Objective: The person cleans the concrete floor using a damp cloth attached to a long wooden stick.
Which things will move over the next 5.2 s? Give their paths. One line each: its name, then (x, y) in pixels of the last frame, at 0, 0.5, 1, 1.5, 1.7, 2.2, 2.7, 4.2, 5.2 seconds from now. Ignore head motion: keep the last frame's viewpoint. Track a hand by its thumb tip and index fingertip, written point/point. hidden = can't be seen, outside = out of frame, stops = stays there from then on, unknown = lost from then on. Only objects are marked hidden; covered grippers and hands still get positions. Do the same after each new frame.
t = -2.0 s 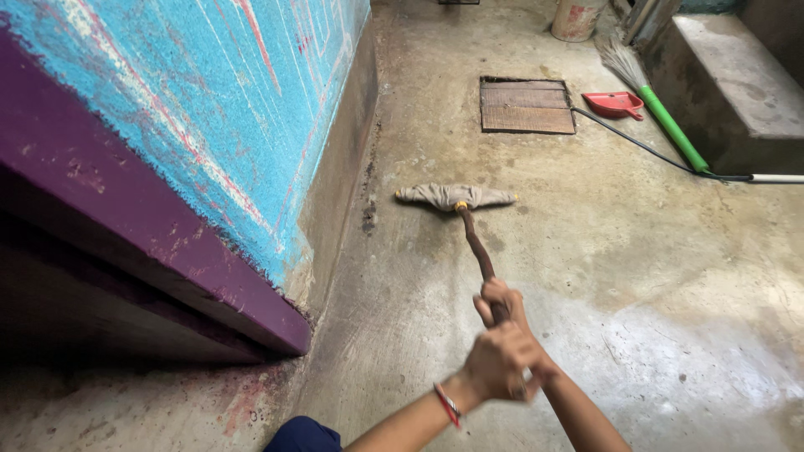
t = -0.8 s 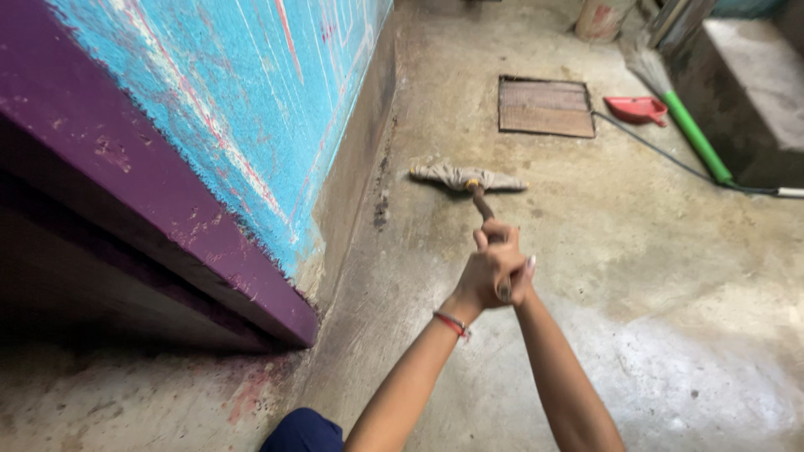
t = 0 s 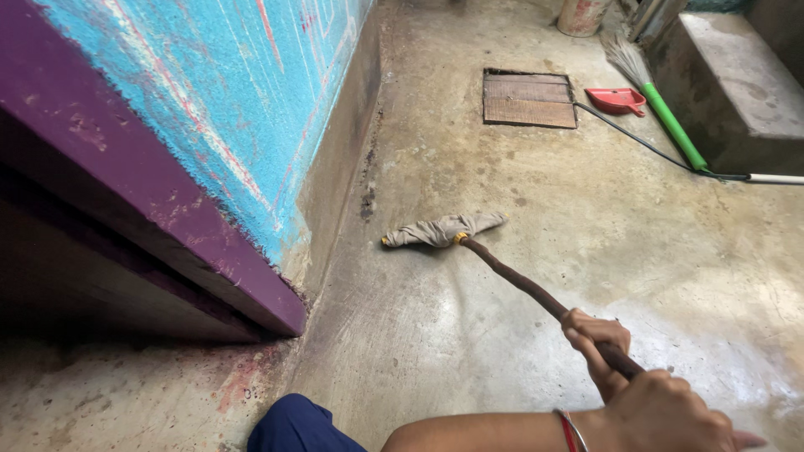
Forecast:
wooden-handled mop with grey cloth: (518, 280) (487, 257) (474, 278) (482, 176) (493, 161) (478, 224) (484, 206) (509, 219) (519, 390)
left hand: outside/(665, 441) (605, 396)/(559, 391) (519, 451)/(486, 439) (501, 211)/(497, 196) (515, 191)/(502, 174) (485, 281)/(475, 261) (480, 251)/(481, 240) (511, 266)/(512, 259) outside
right hand: (566, 335)/(590, 353) (503, 292)/(512, 300) (463, 326)/(476, 346) (482, 262)/(499, 239) (496, 285)/(510, 261) (497, 294)/(512, 272) (483, 353)/(496, 314) (491, 376)/(502, 326) (505, 411)/(507, 389)

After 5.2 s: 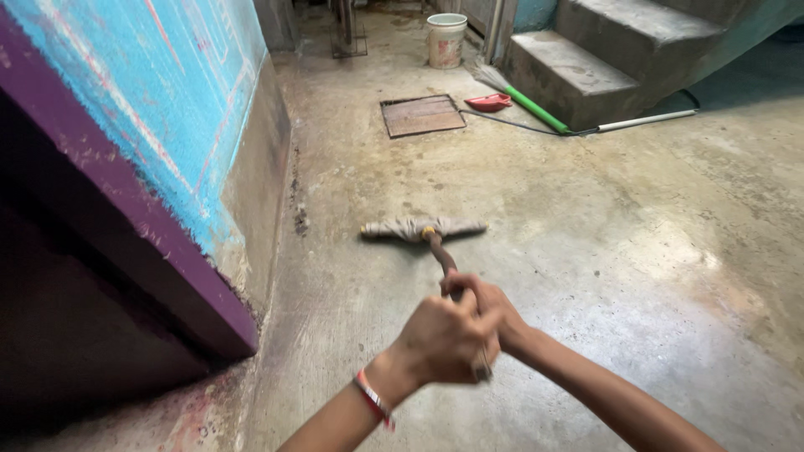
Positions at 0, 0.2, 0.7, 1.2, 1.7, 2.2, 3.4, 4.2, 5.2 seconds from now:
wooden-handled mop with grey cloth: (446, 261) (457, 276) (454, 233) (452, 214) (490, 252) (510, 280) (480, 273) (437, 288) (410, 321)
left hand: (490, 337)/(480, 323) (510, 380)/(504, 356) (483, 298)/(475, 295) (462, 265)/(460, 246) (531, 301)/(522, 292) (565, 384)/(541, 371) (502, 337)/(491, 341) (520, 416)/(490, 402) outside
right hand: (449, 302)/(445, 283) (459, 321)/(465, 303) (456, 261)/(452, 257) (443, 246)/(443, 237) (471, 259)/(472, 263) (502, 292)/(492, 308) (483, 316)/(485, 263) (432, 334)/(455, 335) (413, 364)/(438, 364)

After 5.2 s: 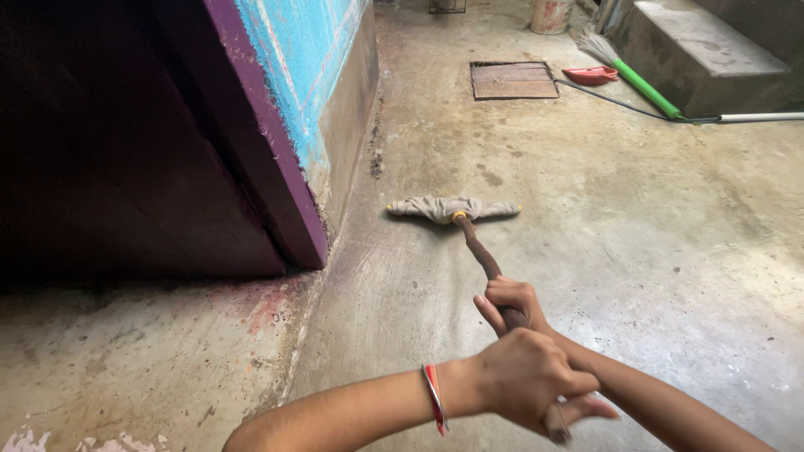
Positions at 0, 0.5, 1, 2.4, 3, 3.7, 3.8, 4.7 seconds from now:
wooden-handled mop with grey cloth: (482, 256) (476, 259) (468, 254) (462, 248) (473, 289) (452, 214) (451, 218) (476, 230)
left hand: (600, 421)/(560, 401) (614, 414)/(583, 388) (616, 383)/(582, 370) (627, 371)/(594, 361) outside (521, 279)/(511, 272) (515, 287)/(507, 280) (522, 330)/(518, 313)
right hand: (476, 299)/(499, 305) (486, 298)/(497, 292) (502, 300)/(504, 279) (486, 286)/(499, 272) (496, 329)/(518, 353) (447, 232)/(459, 227) (444, 237)/(458, 228) (453, 250)/(472, 265)

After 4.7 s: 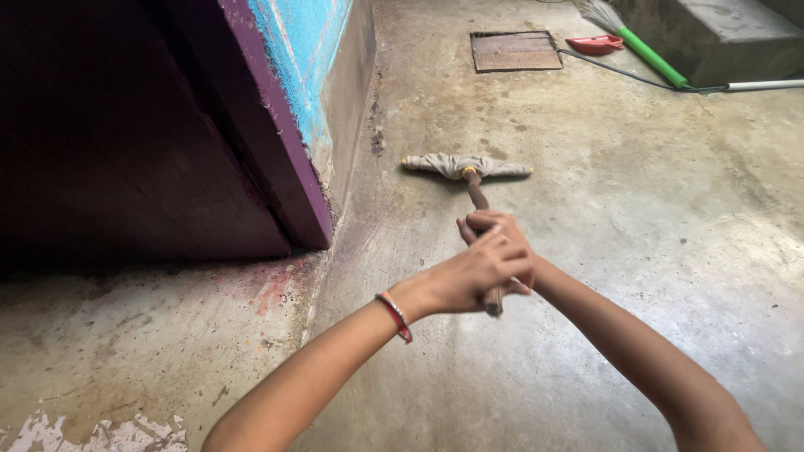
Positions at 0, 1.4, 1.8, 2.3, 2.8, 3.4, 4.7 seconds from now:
wooden-handled mop with grey cloth: (480, 200) (517, 227) (562, 172) (564, 264) (595, 229) (645, 169) (683, 210)
left hand: (528, 299)/(524, 282) (503, 365)/(507, 301) (564, 266)/(559, 232) (519, 411)/(552, 347) (558, 359)/(592, 311) (620, 230)/(617, 210) (653, 275)/(667, 260)
right hand: (455, 220)/(474, 235) (494, 263)/(500, 263) (536, 202)/(540, 213) (521, 298)/(519, 311) (556, 266)/(555, 265) (606, 196)/(608, 205) (641, 248)/(647, 240)

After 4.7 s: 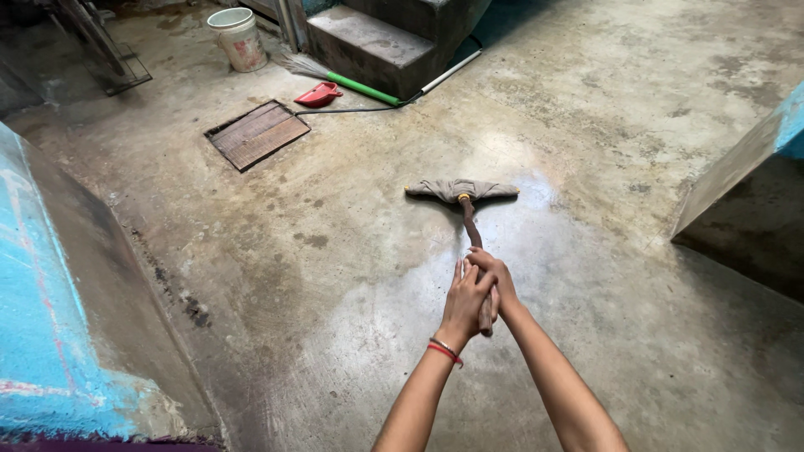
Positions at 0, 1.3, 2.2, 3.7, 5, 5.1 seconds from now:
wooden-handled mop with grey cloth: (474, 235) (503, 248) (528, 333) (553, 282) (578, 259) (579, 268)
left hand: (493, 296)/(492, 278) (514, 295)/(512, 288) (540, 445)/(534, 420) (565, 379)/(574, 350) (571, 325)/(573, 313) (571, 344)/(575, 330)
right hand: (469, 271)/(468, 261) (504, 357)/(519, 328) (495, 379)/(504, 385) (532, 310)/(541, 323) (543, 280)/(552, 290) (543, 292)/(553, 304)

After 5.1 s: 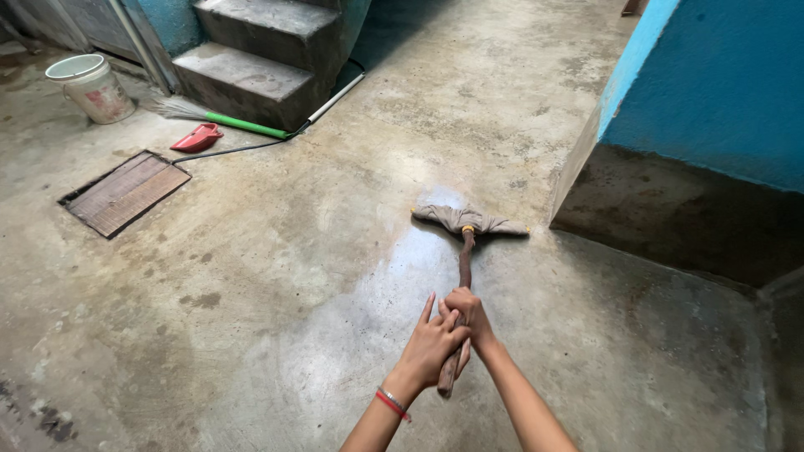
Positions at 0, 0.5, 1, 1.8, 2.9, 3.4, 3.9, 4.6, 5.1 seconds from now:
wooden-handled mop with grey cloth: (465, 272) (477, 320) (493, 282) (508, 297) (546, 281) (547, 352) (566, 367) (650, 320) (641, 385)
left hand: (464, 349)/(467, 334) (472, 414)/(462, 404) (480, 361)/(481, 353) (482, 370)/(483, 361) (522, 353)/(527, 345) outside/(510, 443) outside (659, 388)/(655, 374) outside
right hand: (440, 301)/(452, 310) (441, 347)/(452, 358) (457, 308)/(470, 321) (464, 322)/(479, 331) (506, 312)/(519, 318) (500, 384)/(515, 401) (521, 394)/(539, 414) (607, 421)/(635, 406) (645, 436)/(623, 429)

